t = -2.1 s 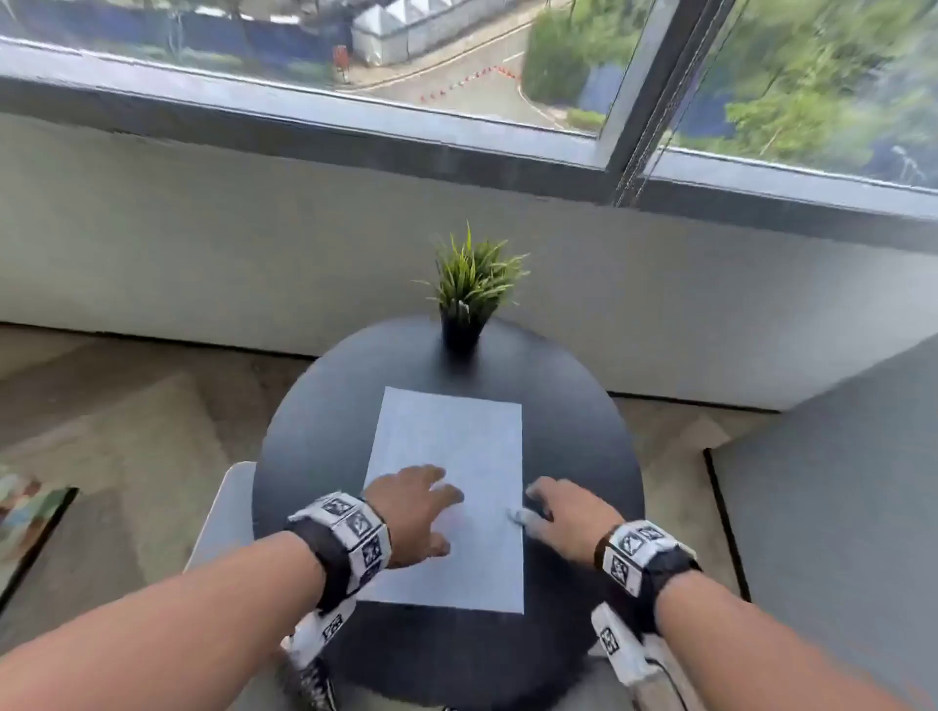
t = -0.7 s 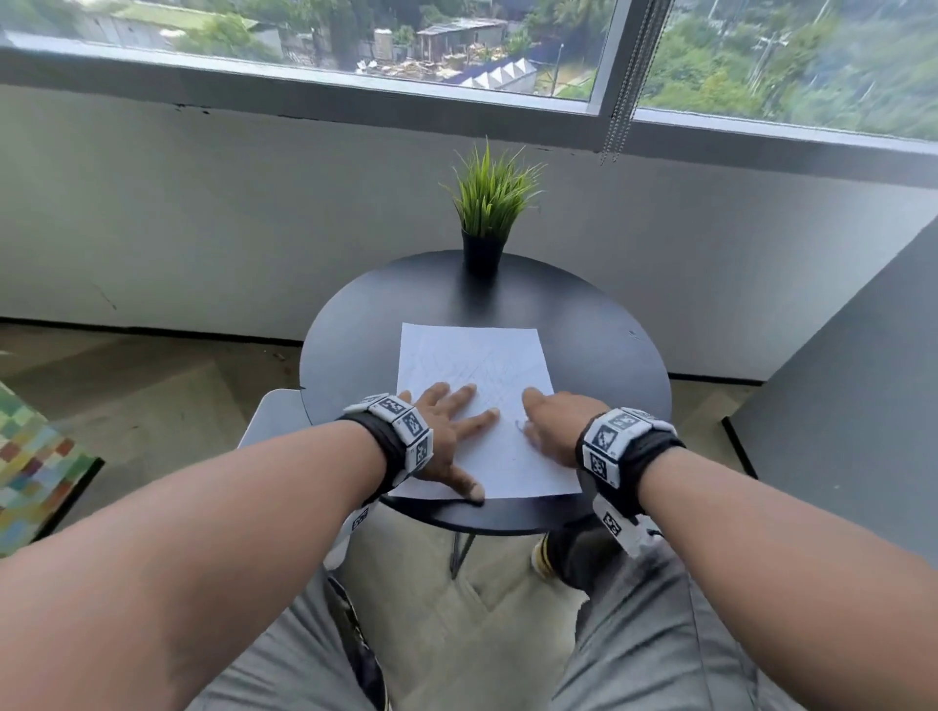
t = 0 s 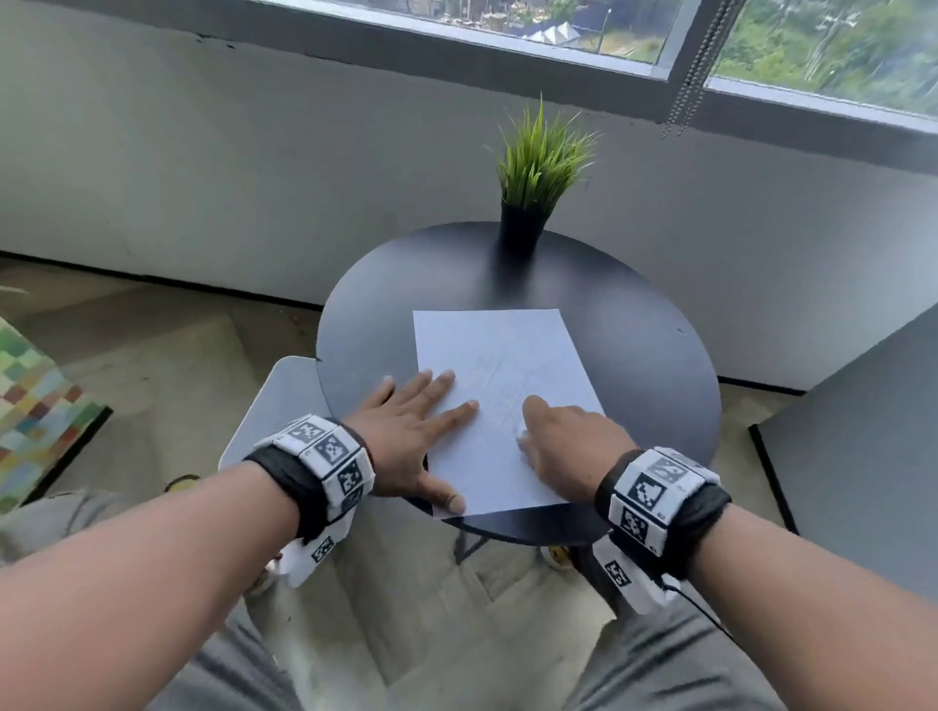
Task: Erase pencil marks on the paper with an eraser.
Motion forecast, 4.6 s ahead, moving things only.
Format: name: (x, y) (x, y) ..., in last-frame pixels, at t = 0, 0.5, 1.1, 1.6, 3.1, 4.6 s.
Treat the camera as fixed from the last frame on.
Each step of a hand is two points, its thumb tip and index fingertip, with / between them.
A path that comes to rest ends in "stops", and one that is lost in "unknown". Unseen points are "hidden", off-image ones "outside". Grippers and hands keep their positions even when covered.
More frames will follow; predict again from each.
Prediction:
small white eraser: (522, 435) (449, 469) (455, 420) hidden (468, 458) (487, 447)
left hand: (465, 506)/(474, 399) (463, 509)/(465, 393) (462, 512)/(458, 389) (463, 516)/(457, 387) (470, 505)/(465, 395) (481, 494)/(467, 396)
right hand: (527, 435)/(541, 432) (447, 480)/(470, 459) (466, 430)/(470, 419) (438, 513)/(445, 478) (467, 464)/(487, 457) (488, 449)/(509, 448)

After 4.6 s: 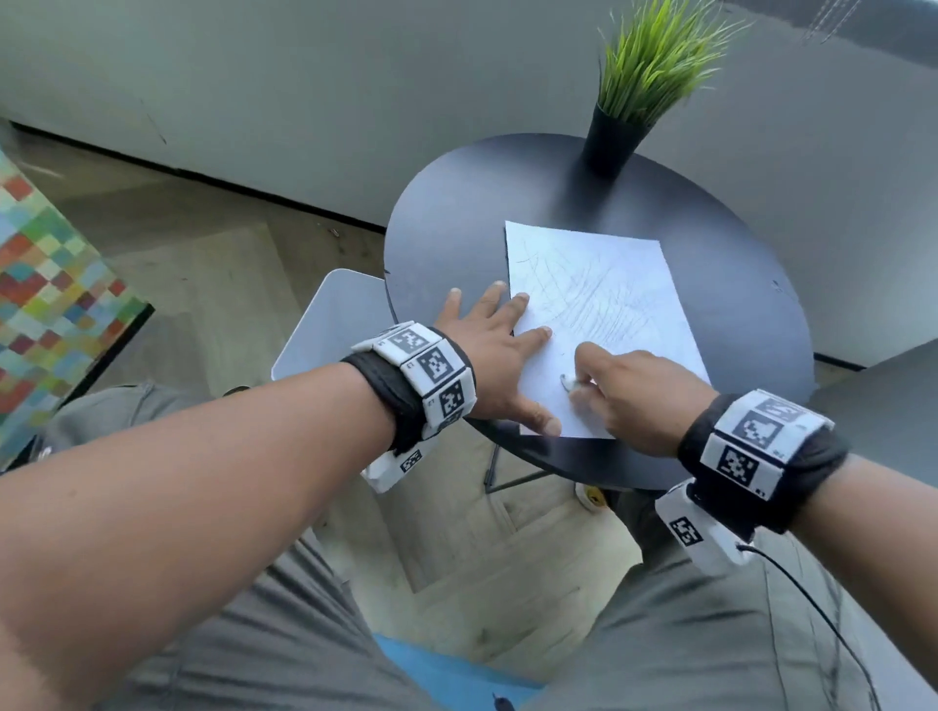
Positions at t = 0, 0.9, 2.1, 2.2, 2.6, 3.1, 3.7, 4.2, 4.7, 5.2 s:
white paper with pencil scribbles: (598, 328) (594, 325) (583, 323) (582, 322) (582, 322) (583, 317) (586, 322) (577, 325) (566, 335) (566, 337)
small white eraser: (569, 384) (558, 389) (578, 394) (579, 395) (574, 386) (572, 373) (562, 373) (586, 373) (578, 360) (558, 372)
left hand: (562, 432)/(546, 327) (553, 429)/(553, 325) (544, 436)/(556, 346) (549, 432)/(565, 342) (544, 436)/(564, 344) (547, 434)/(561, 340) (536, 426)/(561, 345) (527, 419)/(546, 353) (529, 439)/(557, 341) (523, 437)/(556, 343)
right hand: (571, 386)/(592, 387) (569, 396)/(578, 394) (562, 423)/(563, 421) (589, 394)/(592, 393) (591, 399)/(593, 394) (579, 375)/(584, 378) (570, 389)/(573, 380) (590, 373)/(599, 372) (591, 369)/(587, 357) (564, 395)/(565, 373)

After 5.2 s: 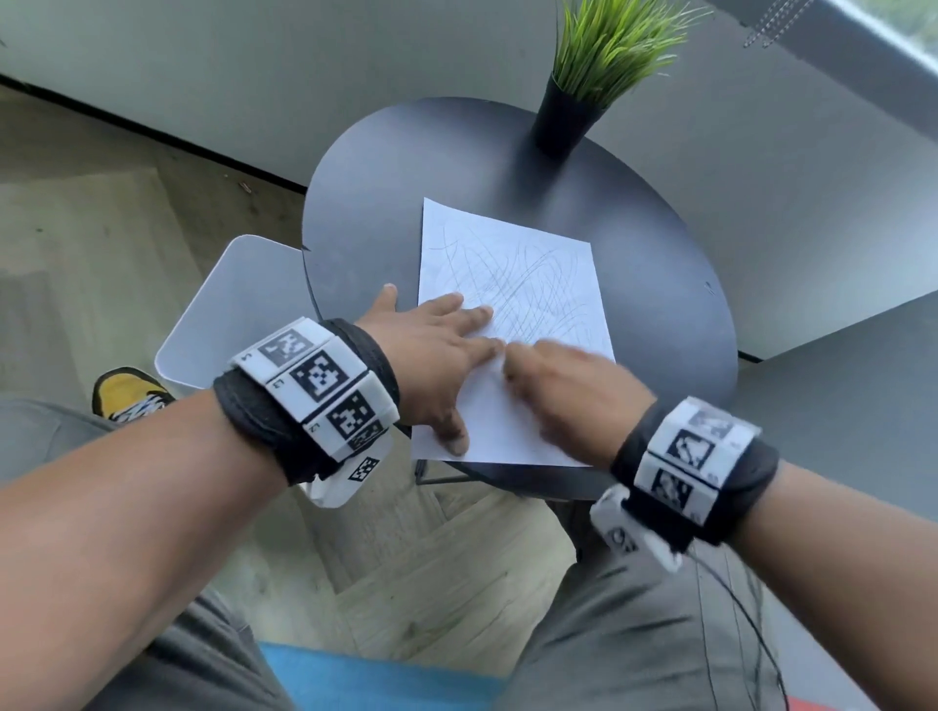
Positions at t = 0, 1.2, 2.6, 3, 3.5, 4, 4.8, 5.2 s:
white paper with pencil scribbles: (513, 336) (513, 332) (510, 329) (509, 328) (508, 328) (506, 318) (491, 328) (492, 328)
small white eraser: (503, 375) (527, 406) (514, 456) (570, 414) (511, 460) (567, 416) (585, 384) (575, 367)
left hand: (462, 448)/(501, 341) (475, 449)/(514, 353) (500, 456)/(524, 354) (498, 457)/(521, 353) (496, 456)/(520, 351) (493, 457)/(516, 354) (521, 451)/(558, 353) (513, 455)/(565, 340)
right hand: (508, 401)/(511, 376) (541, 419)/(551, 418) (526, 464)/(536, 462) (580, 422)/(589, 427) (520, 473)/(538, 476) (572, 422)/(587, 427) (594, 383)/(602, 384) (581, 377)/(591, 376)

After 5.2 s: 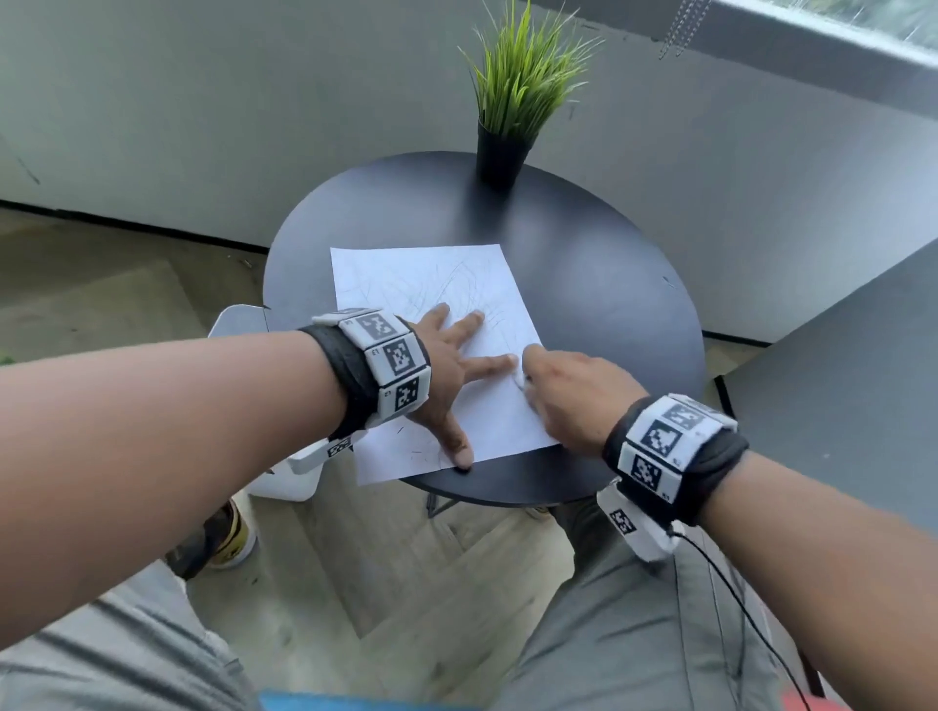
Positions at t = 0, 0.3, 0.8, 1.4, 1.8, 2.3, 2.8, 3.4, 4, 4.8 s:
white paper with pencil scribbles: (438, 352) (443, 344) (446, 339) (429, 305) (422, 302) (421, 301) (421, 293) (421, 293) (414, 289) (413, 288)
small white eraser: (522, 377) (527, 359) (501, 377) (490, 342) (483, 321) (476, 354) (496, 323) stops
left hand: (471, 467)/(514, 353) (473, 456)/(515, 339) (477, 450)/(518, 331) (463, 404)/(496, 304) (458, 394)/(484, 304) (462, 394)/(480, 291) (458, 384)/(478, 282) (460, 387)/(488, 301) (457, 381)/(483, 292) (463, 380)/(485, 292)
right hand: (530, 385)/(538, 382) (535, 365)/(541, 363) (505, 382)/(512, 375) (497, 331)/(500, 328) (486, 324)/(489, 321) (482, 356)/(479, 347) (498, 326)/(499, 318) (501, 322)/(498, 318) (506, 312)/(497, 308) (500, 319)/(497, 315)

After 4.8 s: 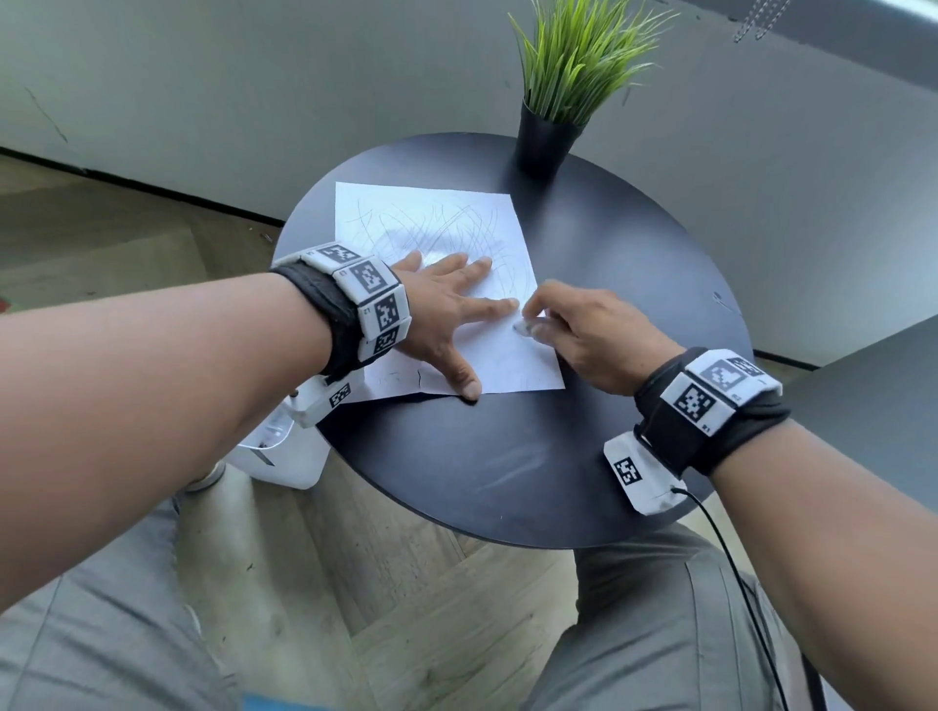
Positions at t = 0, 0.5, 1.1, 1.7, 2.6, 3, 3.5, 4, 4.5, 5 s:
white paper with pencil scribbles: (435, 287) (435, 287) (446, 277) (473, 269) (469, 266) (472, 267) (463, 282) (462, 323) (452, 336) (451, 340)
small white eraser: (526, 327) (497, 374) (532, 336) (507, 336) (498, 343) (508, 322) (546, 307) (551, 318) (529, 346) (531, 333)
left hand: (482, 396)/(514, 297) (480, 396)/(514, 296) (480, 386)/(512, 298) (481, 373)/(504, 313) (465, 335)/(504, 302) (466, 335)/(496, 286) (474, 359)/(495, 310) (480, 380)/(503, 278) (445, 410)/(520, 304) (459, 429)/(517, 309)
right hand: (529, 330)/(526, 325) (506, 366)/(496, 367) (535, 325)/(537, 325) (510, 336)/(515, 331) (500, 336)/(489, 337) (509, 313)/(513, 311) (545, 297)/(557, 301) (553, 316)/(566, 314) (542, 349)/(541, 343) (534, 334)/(549, 332)

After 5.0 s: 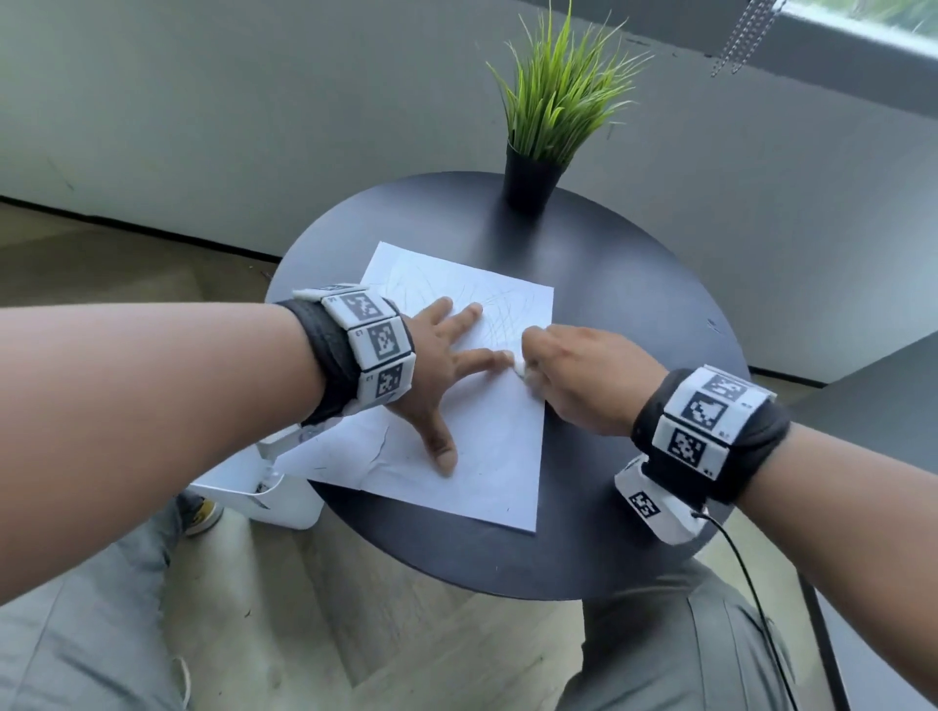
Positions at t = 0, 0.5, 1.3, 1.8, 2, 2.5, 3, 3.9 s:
white paper with pencil scribbles: (441, 380) (440, 379) (438, 378) (438, 381) (439, 380) (440, 379) (438, 380) (464, 394)
small white eraser: (522, 371) (502, 388) (517, 372) (490, 439) (516, 396) (532, 385) (496, 440) (516, 385)
left hand: (451, 472)/(507, 346) (449, 471)/(507, 341) (480, 461)/(511, 332) (481, 465)/(514, 332) (483, 467)/(523, 339) (486, 466)/(527, 335) (482, 469)/(525, 339) (469, 473)/(498, 341)
right hand: (525, 371)/(540, 369) (514, 390)/(509, 385) (511, 367)/(524, 368) (498, 438)/(500, 433) (517, 397)/(530, 395) (527, 387)/(544, 384) (506, 434)/(507, 428) (520, 389)/(538, 382)

